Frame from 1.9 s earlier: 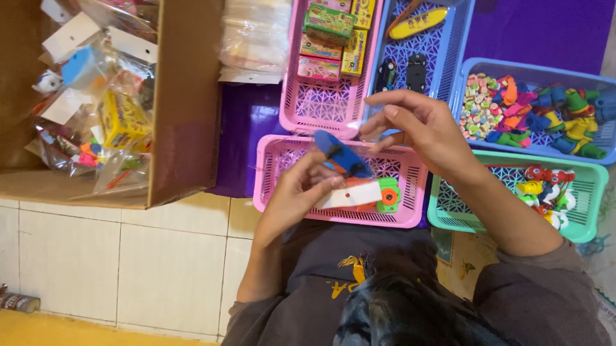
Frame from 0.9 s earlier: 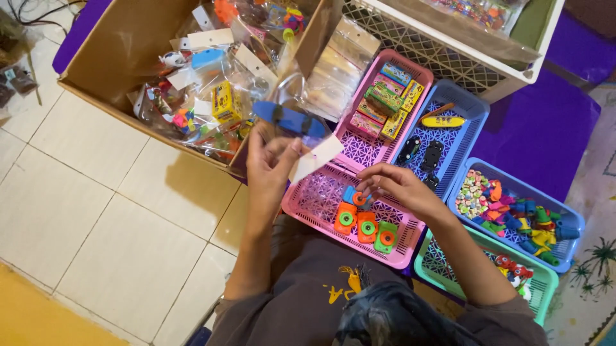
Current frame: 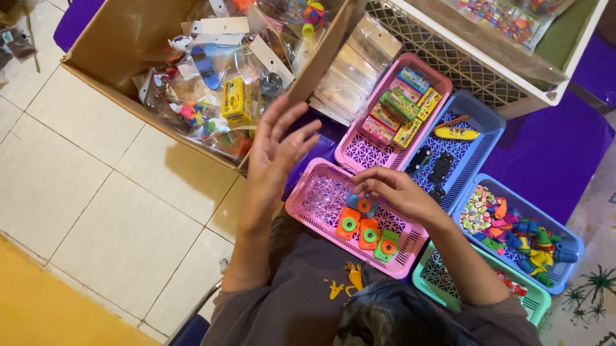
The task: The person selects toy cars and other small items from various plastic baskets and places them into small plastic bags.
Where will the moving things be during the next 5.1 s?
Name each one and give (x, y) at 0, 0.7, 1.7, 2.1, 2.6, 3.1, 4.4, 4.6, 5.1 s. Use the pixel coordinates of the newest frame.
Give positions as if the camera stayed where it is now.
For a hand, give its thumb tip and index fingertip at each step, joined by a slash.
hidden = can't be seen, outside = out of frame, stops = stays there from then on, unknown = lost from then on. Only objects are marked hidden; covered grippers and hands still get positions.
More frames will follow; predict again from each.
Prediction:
bagged yellow toy box: (235, 99) (221, 111) (221, 43) stops
stack of clear plastic bags: (352, 72) (352, 72) (352, 72) (352, 72) (352, 72) (352, 72) (366, 86) stops
left hand: (300, 139)/(281, 97) (203, 150)/(157, 128) (201, 154)/(162, 126) (204, 159)/(168, 128) (250, 159)/(269, 153) (324, 146)/(340, 141) (339, 151)/(338, 132) (336, 153)/(337, 130) (336, 156)/(336, 130)
right hand: (367, 181)/(352, 179) (227, 154)/(221, 147) (224, 158)/(223, 153) (247, 101)/(228, 94) (360, 108)/(354, 107) (352, 128)/(362, 122) (368, 119)/(359, 114) (341, 124)/(344, 122) (358, 114)/(348, 111)

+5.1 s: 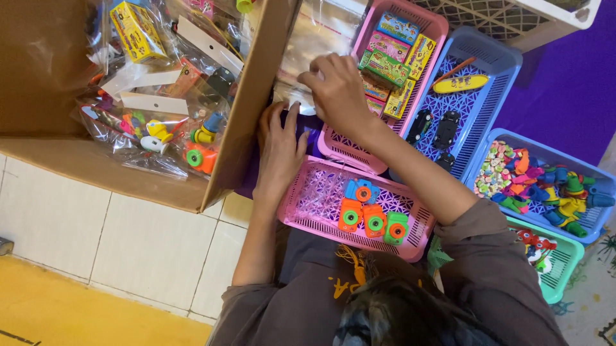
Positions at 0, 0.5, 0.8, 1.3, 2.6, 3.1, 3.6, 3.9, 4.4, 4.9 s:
stack of clear plastic bags: (318, 43) (316, 44) (317, 42) (319, 39) (325, 32) (325, 28) (324, 24) (322, 30) (316, 38) (315, 31)
clear bags with white header cards: (293, 99) (293, 99) (293, 99) (293, 99) (294, 99) (300, 87) (314, 57) (296, 78) (286, 91) (288, 88)
left hand: (304, 132)/(296, 104) (305, 132)/(295, 105) (305, 133)/(294, 105) (296, 120)/(284, 98) (299, 123)/(282, 102) (295, 97)/(286, 86) (340, 102)/(322, 65) (301, 94)/(264, 59) (304, 80)/(295, 69) (296, 86)/(297, 72)
right hand: (316, 78)/(304, 78) (313, 86)/(316, 89) (302, 81)/(312, 82) (309, 78)/(316, 82) (330, 58)/(331, 62) (333, 62)/(329, 50) (334, 60)/(321, 62) (328, 62)/(322, 53) (309, 82)/(306, 82) (307, 84)/(307, 76)

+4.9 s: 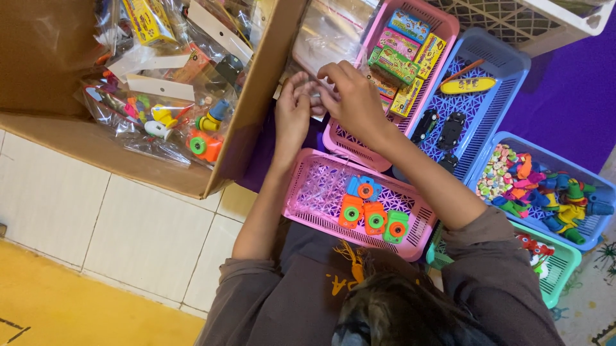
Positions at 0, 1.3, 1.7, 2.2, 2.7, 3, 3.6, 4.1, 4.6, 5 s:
small clear plastic bag: hidden (311, 77) (319, 84) (392, 125) (500, 156) (480, 161) (455, 145) (457, 140) (430, 134) (411, 156)
left hand: (307, 89)/(309, 75) (306, 96)/(294, 71) (318, 103)/(286, 65) (384, 135)/(373, 128) (451, 155)/(455, 118) (462, 167)/(455, 163) (441, 141)/(435, 138) (445, 139)/(445, 136) (408, 132)/(406, 136) (403, 164)/(404, 168)
right hand: (320, 88)/(321, 80) (312, 96)/(314, 94) (347, 88)/(340, 77) (419, 126)/(413, 115) (496, 152)/(515, 176) (506, 158)/(516, 178) (476, 154)/(491, 109) (482, 143)/(481, 141) (449, 140)/(467, 126) (412, 153)/(392, 136)

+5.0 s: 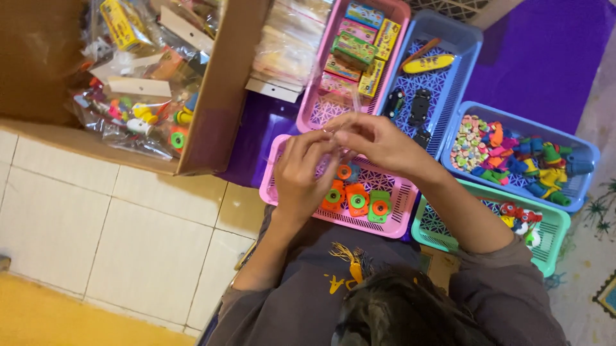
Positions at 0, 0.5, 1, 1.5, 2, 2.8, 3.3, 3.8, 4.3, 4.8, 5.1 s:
small clear plastic bag: (339, 139) (306, 143) (284, 139) hidden hidden (321, 134) (375, 141) (376, 130) (373, 133) stops
black and blue toy car: (420, 108) (420, 108) (420, 108) (420, 108) (420, 108) (420, 108) (420, 108) (420, 108) (407, 115) (421, 111) (424, 117)
left hand: (335, 148)/(332, 149) (301, 139)/(303, 125) (276, 124)/(285, 99) (243, 152)/(246, 140) (257, 135)/(275, 124) (303, 117)/(308, 113) (371, 144)/(367, 124) (360, 129)/(354, 135) stops
right hand: (337, 136)/(323, 125) (324, 139)/(304, 143) (324, 141)/(312, 138) (306, 158)/(298, 156) (321, 155)/(310, 153) (349, 173)/(336, 102) (379, 133)/(380, 131) (445, 98)/(437, 93) (410, 127)/(407, 100) (427, 126)/(415, 105) (426, 131)/(426, 85)

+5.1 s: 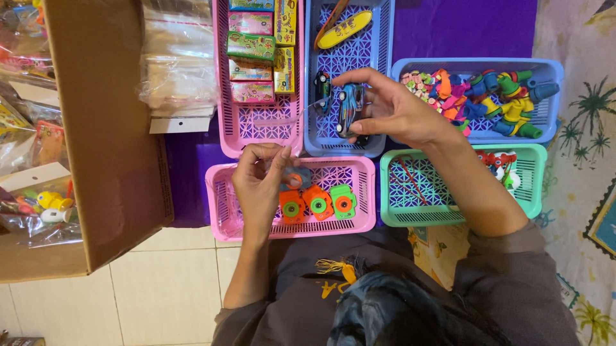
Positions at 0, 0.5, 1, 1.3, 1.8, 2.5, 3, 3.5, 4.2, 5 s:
small clear plastic bag: (300, 149) (307, 155) (327, 172) (329, 170) (332, 181) (333, 182) (330, 181) (332, 168) stops
black and blue toy car: (349, 110) (350, 118) (355, 97) (352, 100) (349, 137) (346, 148) (333, 157) (329, 165) (323, 167) (327, 175)
left hand: (288, 148)/(284, 157) (298, 155)/(291, 160) (312, 172)/(307, 173) (318, 177)/(310, 180) (334, 178)/(325, 180) (333, 179)/(323, 182) (330, 173)/(330, 158) (331, 168)/(331, 151) (333, 171)/(324, 145) (326, 165)/(322, 147)
right hand: (354, 126)/(339, 75) (354, 125)/(352, 84) (378, 80)/(357, 72) (383, 81)/(350, 75) (357, 146)/(343, 113) (361, 129)/(339, 122) (349, 146)/(328, 133) (342, 155)/(341, 149) (343, 171)/(329, 157) (341, 181)/(336, 174)

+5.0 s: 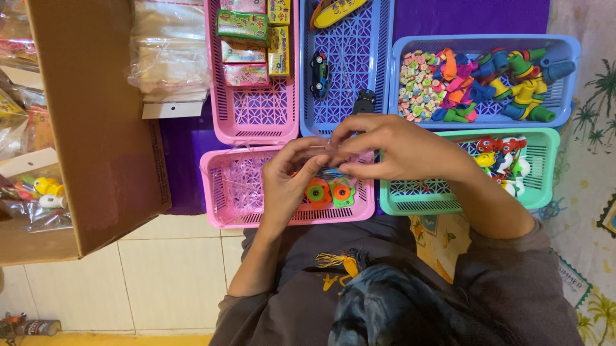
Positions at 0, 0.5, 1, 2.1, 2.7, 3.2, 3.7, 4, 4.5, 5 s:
small clear plastic bag: (332, 161) (333, 155) (332, 146) (328, 156) (324, 155) (322, 159) (317, 153) (328, 147) (320, 156) (324, 167)
black and blue toy car: (327, 165) (332, 154) (330, 145) (331, 148) (329, 150) (325, 159) (318, 147) (328, 140) (322, 160) (327, 176)
left hand: (327, 155)/(323, 137) (333, 161)/(320, 128) (314, 154)/(315, 132) (309, 146)/(306, 137) (307, 146)/(303, 153) (308, 145)/(305, 147) (298, 152)/(289, 152) (343, 169)/(340, 147) (303, 153)/(294, 133) (302, 155)/(296, 149)
right hand: (341, 171)/(336, 164) (342, 142)/(329, 142) (343, 142)/(349, 66) (338, 154)/(348, 84) (333, 158)/(338, 91) (334, 146)/(340, 99) (341, 152)/(341, 124) (329, 169)/(327, 121) (334, 145)/(322, 136) (344, 138)/(335, 132)

